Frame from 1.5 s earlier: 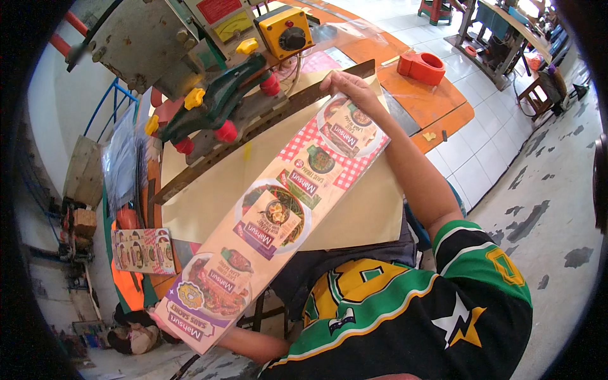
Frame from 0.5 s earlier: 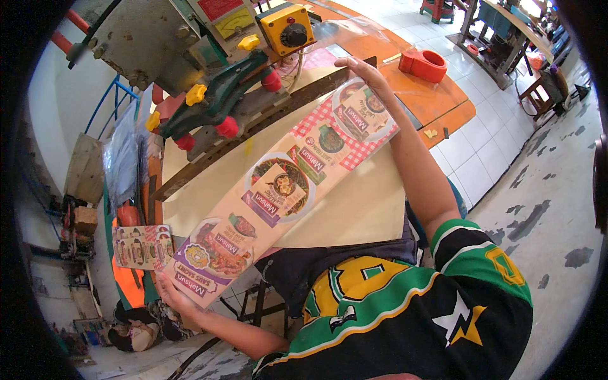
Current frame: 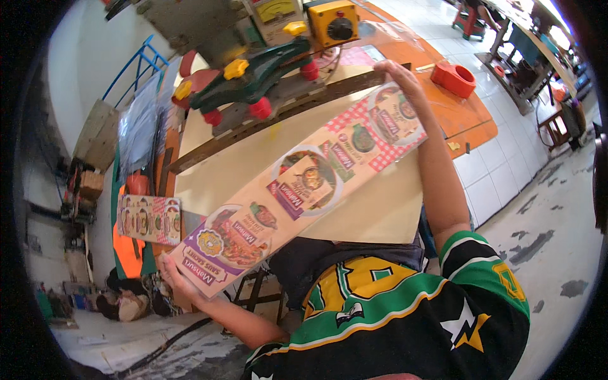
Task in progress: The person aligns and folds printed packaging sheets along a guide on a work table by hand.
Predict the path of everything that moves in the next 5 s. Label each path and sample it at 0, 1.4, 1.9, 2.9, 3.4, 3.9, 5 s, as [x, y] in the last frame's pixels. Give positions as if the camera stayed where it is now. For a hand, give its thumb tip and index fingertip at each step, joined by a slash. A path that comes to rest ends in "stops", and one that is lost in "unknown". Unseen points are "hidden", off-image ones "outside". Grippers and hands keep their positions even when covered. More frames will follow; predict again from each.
long printed packaging sheet in clear plastic: [297, 191] [306, 161] stops
left hand: [164, 257]/[167, 247] [197, 186]/[203, 195] [200, 185]/[203, 191] [193, 190]/[196, 190] [192, 191]/[196, 194] [189, 191]/[195, 192] [193, 188]/[198, 198]
right hand: [391, 65]/[378, 67] [396, 94]/[392, 100] [394, 95]/[392, 96] [396, 93]/[392, 92] [399, 97]/[396, 97] [397, 95]/[394, 95] [394, 98]/[391, 100]

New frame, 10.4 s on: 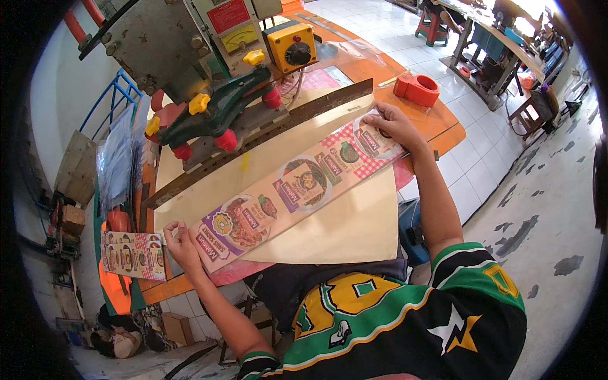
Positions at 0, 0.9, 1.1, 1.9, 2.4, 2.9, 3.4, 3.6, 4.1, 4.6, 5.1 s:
long printed packaging sheet in clear plastic: [294, 192] [292, 191] [293, 191] [293, 191] [294, 192] [294, 189] [287, 172] [283, 166] stops
right hand: [369, 118]/[365, 116] [368, 118]/[365, 114] [368, 118]/[365, 115] [368, 119]/[365, 115] [368, 118]/[364, 114] [373, 113]/[370, 113] [388, 102]/[389, 102] [392, 102]/[395, 99] [396, 100]/[389, 104] stops

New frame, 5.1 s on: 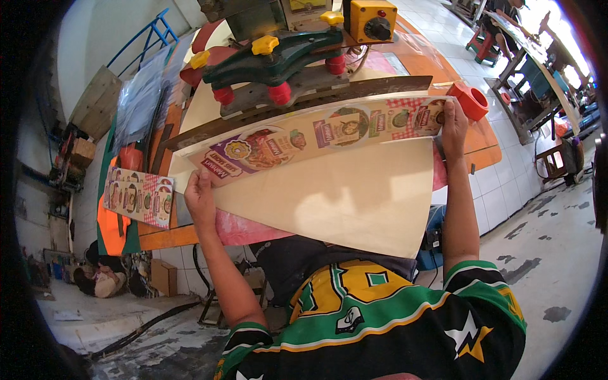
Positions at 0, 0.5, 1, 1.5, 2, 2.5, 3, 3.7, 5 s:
long printed packaging sheet in clear plastic: [330, 132] [330, 131] [329, 130] [328, 130] [329, 131] [324, 135] [289, 144] [280, 137] [275, 135]
left hand: [204, 170]/[211, 176] [206, 170]/[212, 174] [208, 170]/[213, 176] [207, 170]/[212, 178] [210, 170]/[212, 176] [202, 173]/[205, 181] [163, 190]/[169, 183] [162, 191]/[163, 185] [160, 194]/[159, 192]
right hand: [450, 102]/[440, 106] [450, 102]/[439, 102] [450, 102]/[439, 102] [448, 101]/[437, 103] [448, 102]/[437, 104] [444, 103]/[436, 105] [453, 80]/[431, 75] [422, 63]/[381, 61] [408, 61]/[392, 56]

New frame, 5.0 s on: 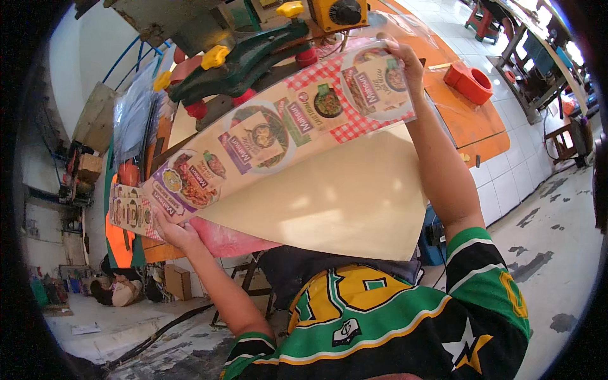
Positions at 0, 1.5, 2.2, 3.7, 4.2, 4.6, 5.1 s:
right hand: [389, 44]/[372, 40] [388, 32]/[378, 38] [387, 35]/[375, 39] [395, 33]/[379, 44] stops

